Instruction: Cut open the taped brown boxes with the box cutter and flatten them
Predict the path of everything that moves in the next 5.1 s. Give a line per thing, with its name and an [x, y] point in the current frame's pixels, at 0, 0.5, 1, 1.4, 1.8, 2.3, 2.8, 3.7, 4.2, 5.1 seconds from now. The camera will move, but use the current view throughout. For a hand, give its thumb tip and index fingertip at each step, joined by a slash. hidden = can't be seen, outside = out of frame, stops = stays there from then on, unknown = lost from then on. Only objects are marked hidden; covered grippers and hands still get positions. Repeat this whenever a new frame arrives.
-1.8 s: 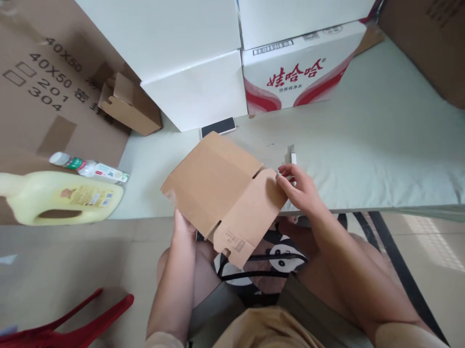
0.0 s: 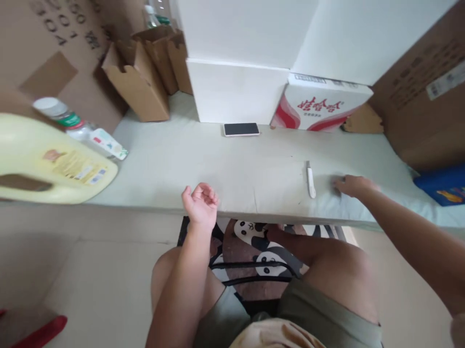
small brown cardboard box: [138, 84] [138, 84] [155, 92] [161, 91] [252, 165] [251, 182] [242, 181] [251, 184] [239, 169] [258, 179]
left hand: [187, 182]/[206, 190] [146, 188]/[154, 211] [145, 181]/[152, 201] [140, 185]/[148, 202] [159, 188]/[170, 174] [224, 180]/[226, 175] [243, 166]/[232, 171] [252, 175]/[247, 168] [241, 179]/[247, 182] [306, 210]/[304, 193]

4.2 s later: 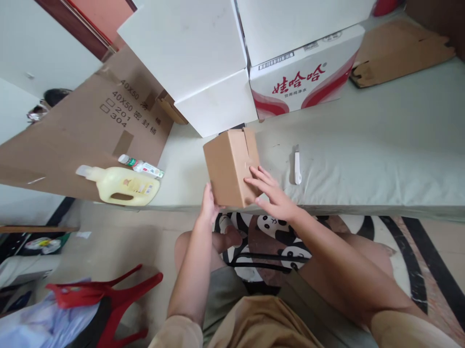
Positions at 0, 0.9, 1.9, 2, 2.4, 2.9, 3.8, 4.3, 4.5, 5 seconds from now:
small brown cardboard box: [232, 168] [241, 175] [254, 167] [255, 165] [254, 165] [256, 166] [257, 167] [261, 167] [262, 167] [253, 175]
white box cutter: [297, 165] [297, 165] [285, 173] [277, 176] [271, 181] [276, 181] [281, 185] [297, 192] [295, 198] [295, 148]
left hand: [209, 180]/[223, 181] [238, 200]/[249, 184] [265, 194]/[273, 180] [268, 194]/[275, 180] [267, 195]/[271, 184] [268, 198]/[267, 190] [269, 198]/[269, 190] [269, 197]/[267, 190] [268, 196]/[268, 190] [245, 208]/[245, 200]
right hand: [254, 199]/[243, 180] [274, 175]/[268, 171] [277, 172]/[274, 171] [274, 178]/[267, 176] [264, 181]/[263, 185] [272, 176]/[269, 185] [275, 176]/[274, 189] [293, 177]/[285, 196] [290, 183]/[287, 205] [306, 152]/[300, 151]

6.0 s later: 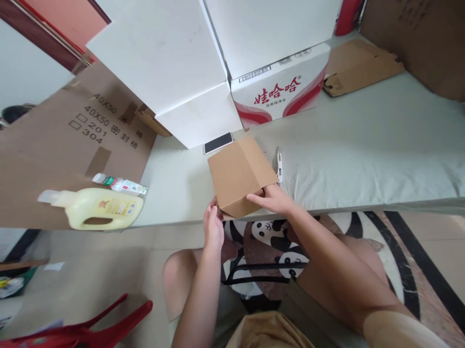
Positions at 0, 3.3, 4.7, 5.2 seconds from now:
small brown cardboard box: [153, 122] [153, 122] hidden [196, 175]
left hand: [215, 204]/[217, 199] [170, 186]/[177, 188] [148, 200]/[146, 200] [133, 207]/[136, 199]

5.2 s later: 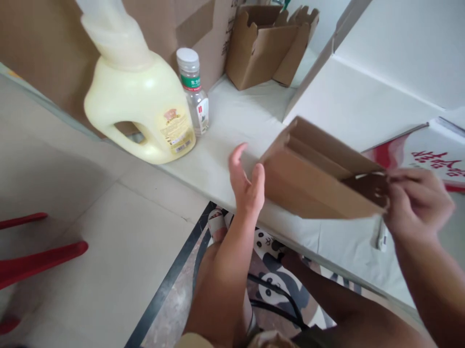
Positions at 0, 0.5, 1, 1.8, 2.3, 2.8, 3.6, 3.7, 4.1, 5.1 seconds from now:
small brown cardboard box: [320, 174] outside outside outside outside outside hidden hidden hidden hidden
white box cutter: [382, 235] [382, 235] [382, 235] [382, 235] [382, 235] [382, 235] [389, 225] [387, 224] [461, 246] outside
left hand: [262, 165]/[255, 151] [369, 223]/[371, 203] [374, 222]/[364, 212] [392, 249]/[373, 227] [345, 230]/[330, 210] [361, 254]/[346, 248] [433, 291]/[427, 279] [433, 291]/[427, 279] [436, 292]/[438, 283] [455, 313]/[459, 314]

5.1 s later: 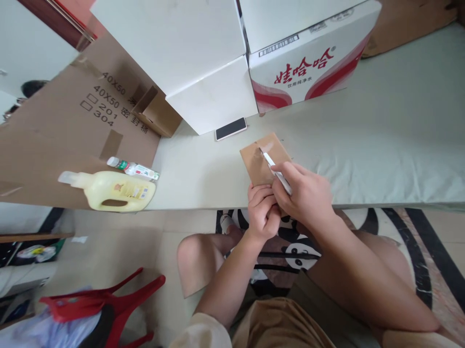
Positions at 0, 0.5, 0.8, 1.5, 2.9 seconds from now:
small brown cardboard box: [267, 168] [270, 170] [273, 171] [276, 173] [260, 172]
white box cutter: [275, 170] [293, 191] [298, 198] [299, 203] [306, 151]
left hand: [275, 205]/[284, 204] [276, 204]/[280, 205] [275, 203]/[280, 206] [276, 202]/[280, 204] [225, 197]/[229, 194]
right hand: [279, 179]/[273, 172] [292, 194]/[288, 193] [298, 204]/[296, 203] [310, 219]/[304, 208] [300, 167]/[299, 178]

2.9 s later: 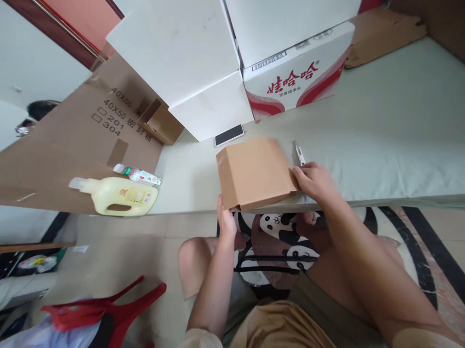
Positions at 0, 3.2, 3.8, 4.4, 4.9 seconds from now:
small brown cardboard box: [256, 174] [233, 170] [261, 183] outside [348, 61]
left hand: [223, 198]/[227, 195] [207, 180]/[206, 175] [210, 193]/[218, 192] [231, 196]/[236, 198] [218, 199]/[225, 201]
right hand: [292, 168]/[292, 178] [293, 155]/[281, 162] [279, 190]/[277, 185] [401, 147]/[409, 168] [308, 171]/[307, 170]

